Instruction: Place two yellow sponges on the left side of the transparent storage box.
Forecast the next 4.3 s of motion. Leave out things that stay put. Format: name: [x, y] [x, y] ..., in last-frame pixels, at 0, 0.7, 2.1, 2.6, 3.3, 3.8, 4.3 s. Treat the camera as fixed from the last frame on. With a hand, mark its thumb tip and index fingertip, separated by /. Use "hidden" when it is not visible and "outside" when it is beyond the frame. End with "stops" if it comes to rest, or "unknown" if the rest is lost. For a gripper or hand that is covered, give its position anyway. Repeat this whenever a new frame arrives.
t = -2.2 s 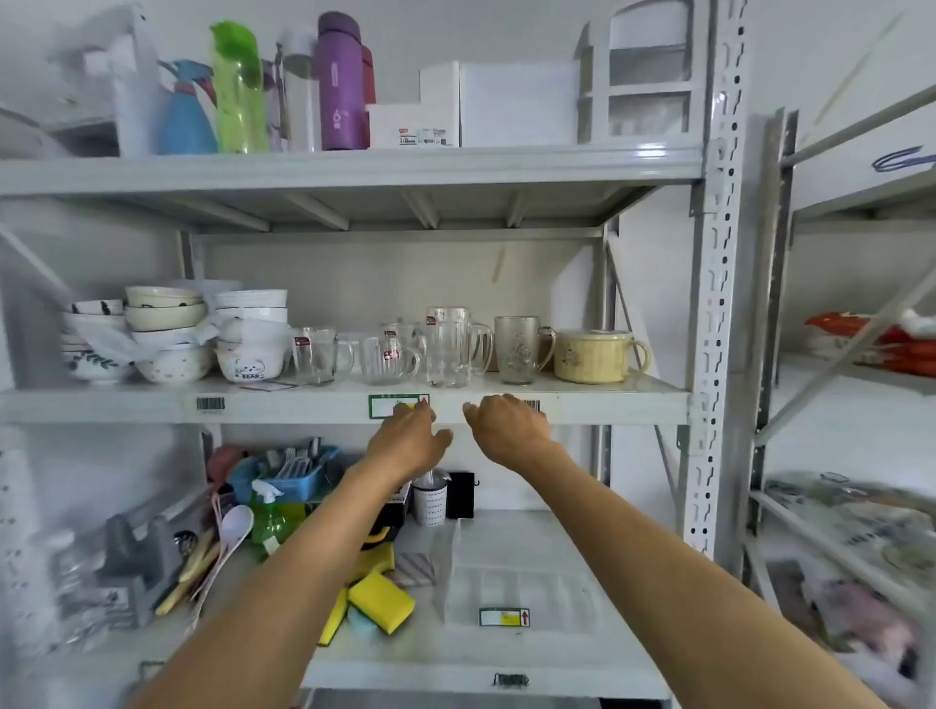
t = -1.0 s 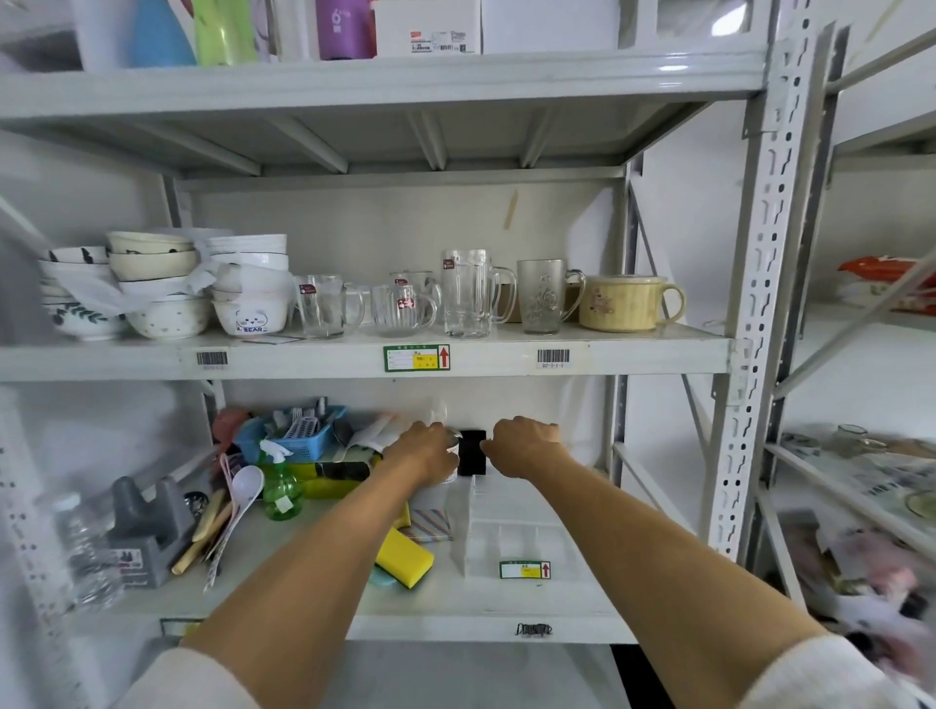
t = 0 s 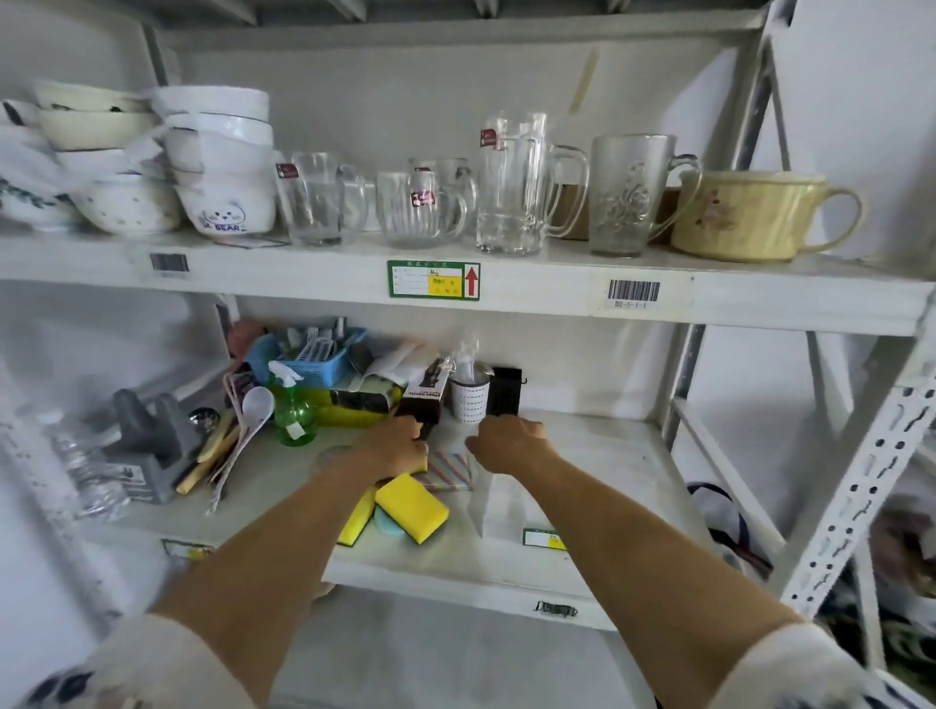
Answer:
yellow rectangular sponge with green backing: [357, 517] [357, 517] [375, 466] [479, 465] [497, 489] [500, 502] [504, 480]
yellow rectangular sponge with green backing: [411, 507] [411, 507] [420, 467] [517, 472] [515, 488] [516, 505] [518, 483]
left hand: [425, 442]/[412, 441] [348, 501]/[330, 487] [376, 463]/[347, 449] [471, 467]/[458, 448] [507, 482]/[496, 467] [506, 494]/[496, 492] [423, 458]/[425, 467]
right hand: [475, 436]/[486, 433] [414, 478]/[422, 474] [426, 468]/[449, 454] [525, 466]/[538, 450] [523, 465]/[530, 467] [520, 476]/[519, 482] [433, 454]/[439, 458]

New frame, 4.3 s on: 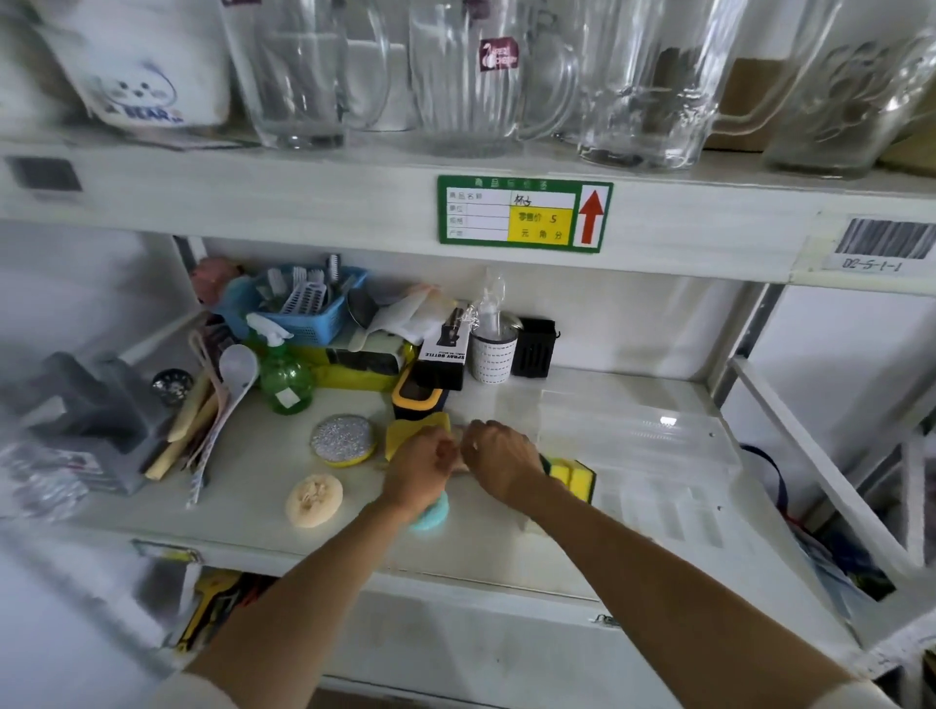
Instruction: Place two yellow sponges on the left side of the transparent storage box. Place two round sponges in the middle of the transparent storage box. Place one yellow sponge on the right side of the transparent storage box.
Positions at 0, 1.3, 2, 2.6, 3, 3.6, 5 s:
beige round sponge: [314, 500] [459, 403] [631, 489] [611, 500] [598, 507] hidden hidden
teal round sponge: [430, 510] [501, 408] [670, 493] [660, 509] [665, 517] [673, 516] [673, 516]
left hand: [453, 445]/[457, 456] [462, 408]/[442, 385] [629, 469]/[619, 441] [599, 477]/[605, 463] [612, 453]/[600, 453] [414, 422]/[415, 428] [349, 438]/[318, 421]
right hand: [468, 442]/[473, 445] [497, 410]/[512, 394] [677, 478]/[690, 466] [678, 491]/[680, 474] [665, 458]/[678, 451] [471, 423]/[479, 410] [414, 441]/[431, 411]

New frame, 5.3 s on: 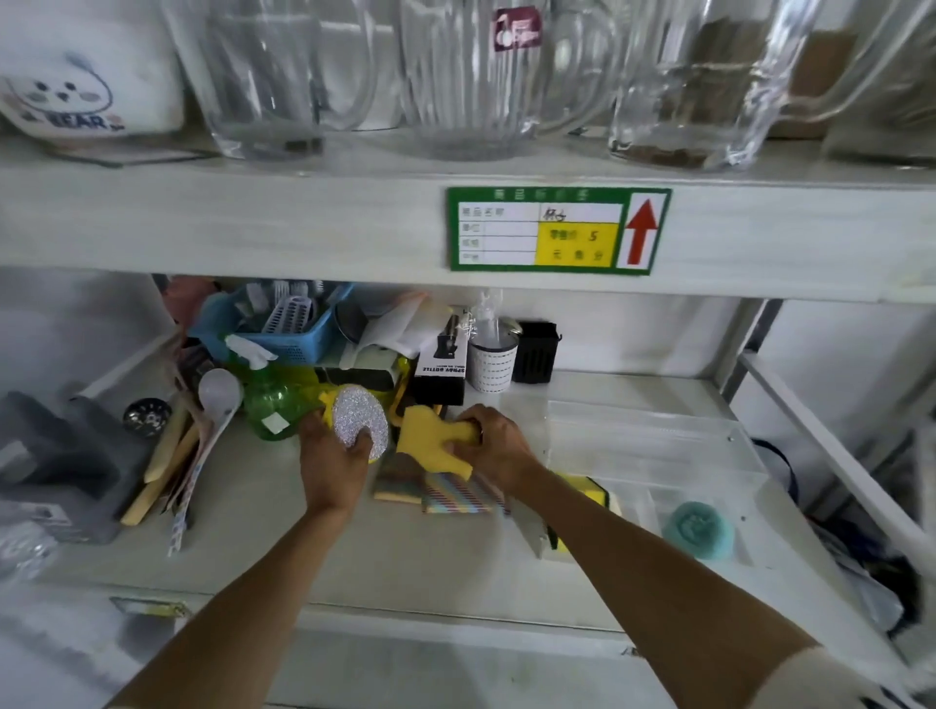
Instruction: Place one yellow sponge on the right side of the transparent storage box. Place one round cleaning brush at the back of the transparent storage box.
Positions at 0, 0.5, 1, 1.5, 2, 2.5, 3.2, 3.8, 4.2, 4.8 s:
wavy dark yellow sponge: [434, 441] [583, 395] [739, 441] [796, 518] [766, 534] [755, 534] [768, 522] stops
round silver scrubber with yellow rim: [360, 422] [503, 374] [662, 399] [685, 417] [664, 424] [640, 419] [604, 416] stops
rainbow striped cloth: [462, 491] [462, 491] [462, 491] [462, 491] [462, 491] [462, 491] [462, 491] [462, 491] [443, 485] [439, 492]
left hand: [364, 431]/[328, 419] [508, 388]/[470, 365] [653, 412]/[628, 376] [671, 422]/[652, 389] [644, 423]/[639, 397] [614, 410]/[617, 379] [575, 402]/[576, 380] [392, 457]/[385, 447] [398, 471]/[388, 455] [398, 468]/[383, 460]
right hand: [446, 446]/[457, 421] [579, 419]/[599, 392] [747, 443]/[753, 437] [796, 511]/[810, 500] [760, 498]/[768, 499] [738, 485]/[762, 468] [661, 431]/[667, 426] [477, 461]/[478, 437] [450, 490]/[453, 450] [447, 479]/[443, 452]

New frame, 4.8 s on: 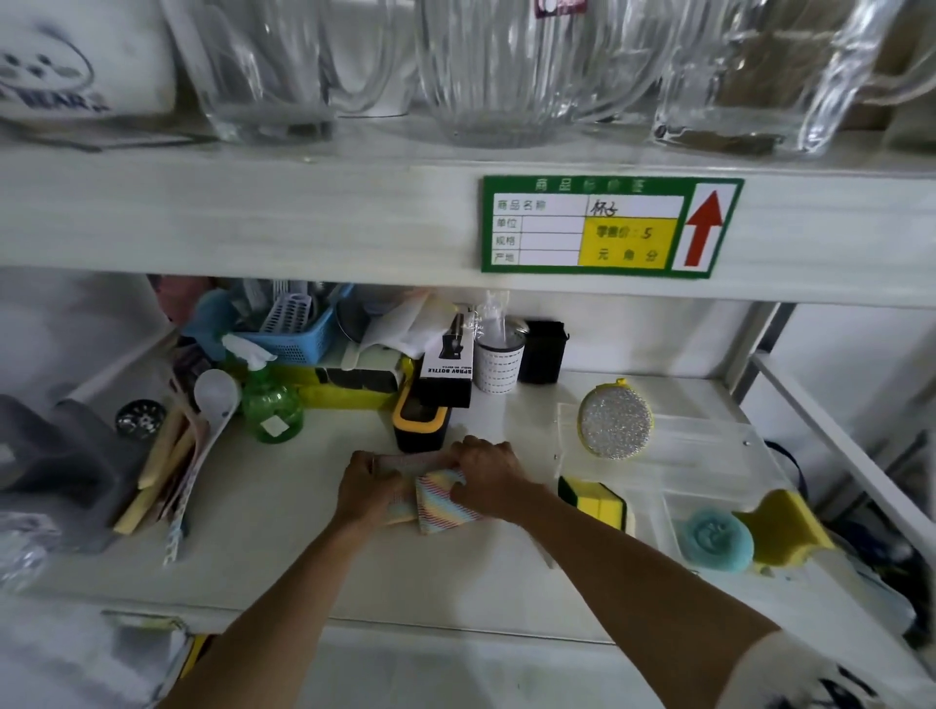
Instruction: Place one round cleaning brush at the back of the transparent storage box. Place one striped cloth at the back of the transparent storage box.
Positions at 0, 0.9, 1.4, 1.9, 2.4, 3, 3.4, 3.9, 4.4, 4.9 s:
yellow rectangular sponge with green backing: [585, 500] [585, 500] [585, 500] [585, 500] [585, 500] [585, 500] [584, 525] [589, 507] stops
yellow rectangular sponge with green backing: [611, 509] [611, 509] [611, 509] [611, 509] [611, 509] [611, 509] [616, 531] [627, 514] [637, 511] [646, 514]
rainbow striped cloth: [446, 500] [671, 422] [697, 439] [695, 444] [690, 443] [711, 446] stops
muted striped cloth: [402, 481] [681, 370] [751, 393] [724, 410] stops
left hand: [404, 474]/[387, 466] [630, 377]/[642, 351] [712, 401]/[712, 382] [677, 402]/[689, 398] [652, 382]/[664, 372] [593, 487]/[574, 449] [581, 566]/[576, 469] [592, 529]/[580, 462] [593, 524]/[578, 464] [593, 530]/[577, 469]
right hand: [455, 486]/[449, 458] [696, 428]/[698, 413] [729, 435]/[720, 414] [728, 440]/[712, 418] [711, 437]/[708, 405] [607, 542]/[606, 470] [609, 566]/[611, 474] [604, 534]/[612, 457] [612, 528]/[608, 457] [608, 532]/[608, 468]

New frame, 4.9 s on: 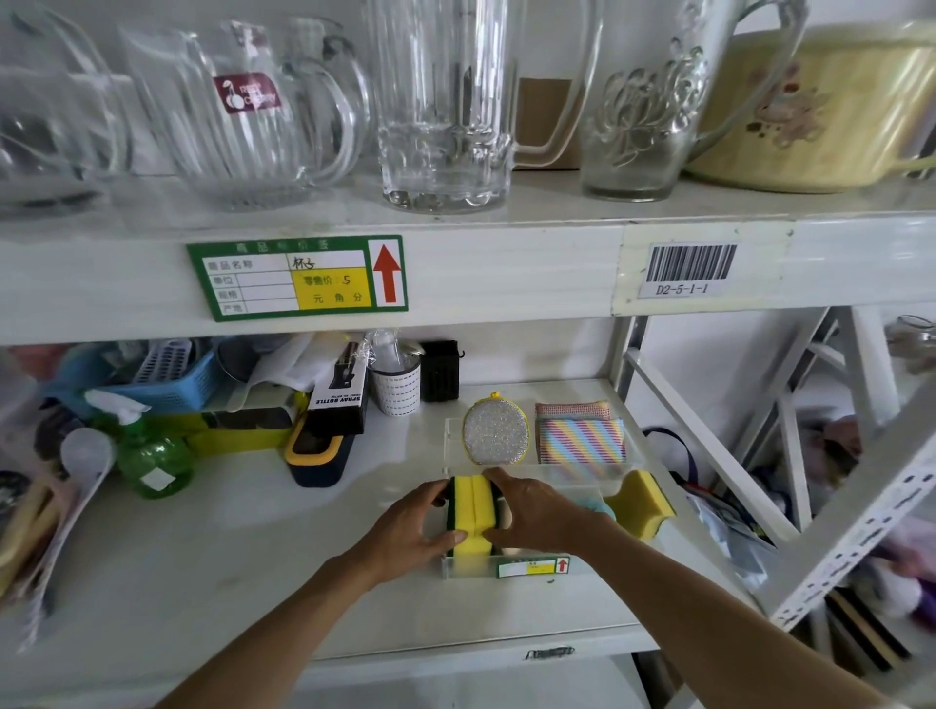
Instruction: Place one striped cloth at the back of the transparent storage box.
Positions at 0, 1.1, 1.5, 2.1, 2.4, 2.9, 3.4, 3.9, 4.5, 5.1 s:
teal round sponge: [600, 510] [588, 529] [577, 525] [554, 510] [554, 510] [553, 512] [561, 529] stops
left hand: [466, 534]/[456, 478] [527, 489]/[529, 473] [514, 515]/[510, 497] [512, 501]/[513, 483] [516, 505]/[502, 487] [523, 514]/[501, 487] [536, 479]/[527, 472] [605, 483]/[616, 457] [595, 499]/[622, 478] [509, 435]/[525, 420]
right hand: [484, 534]/[485, 474] [583, 496]/[591, 475] [583, 518]/[589, 482] [543, 508]/[555, 488] [538, 512]/[555, 494] [536, 516]/[553, 489] [558, 476]/[566, 470] [649, 486]/[661, 488] [626, 475]/[628, 487] [623, 455]/[637, 467]

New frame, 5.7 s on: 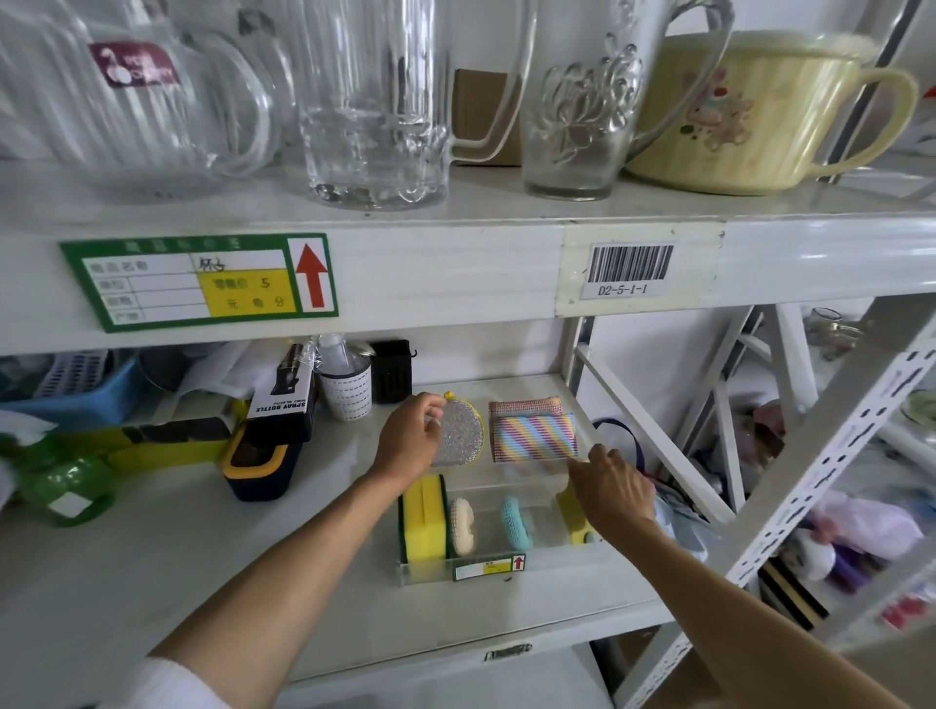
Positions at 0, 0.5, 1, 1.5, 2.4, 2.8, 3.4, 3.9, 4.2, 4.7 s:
left hand: [431, 420]/[443, 405] [429, 424]/[442, 407] [432, 429]/[442, 408] [422, 422]/[413, 396] [417, 419]/[408, 415] [503, 421]/[499, 412] [500, 425]/[496, 413] [395, 425]/[384, 424] [401, 455]/[401, 482] [382, 471]/[374, 490]
right hand: [571, 458]/[590, 461] [578, 468]/[588, 452] [562, 467]/[572, 463] [499, 431]/[508, 413] [478, 413]/[475, 394] [582, 425]/[580, 416] [570, 435]/[565, 419] [590, 458]/[586, 448] [583, 458]/[580, 452] [566, 457]/[563, 456]

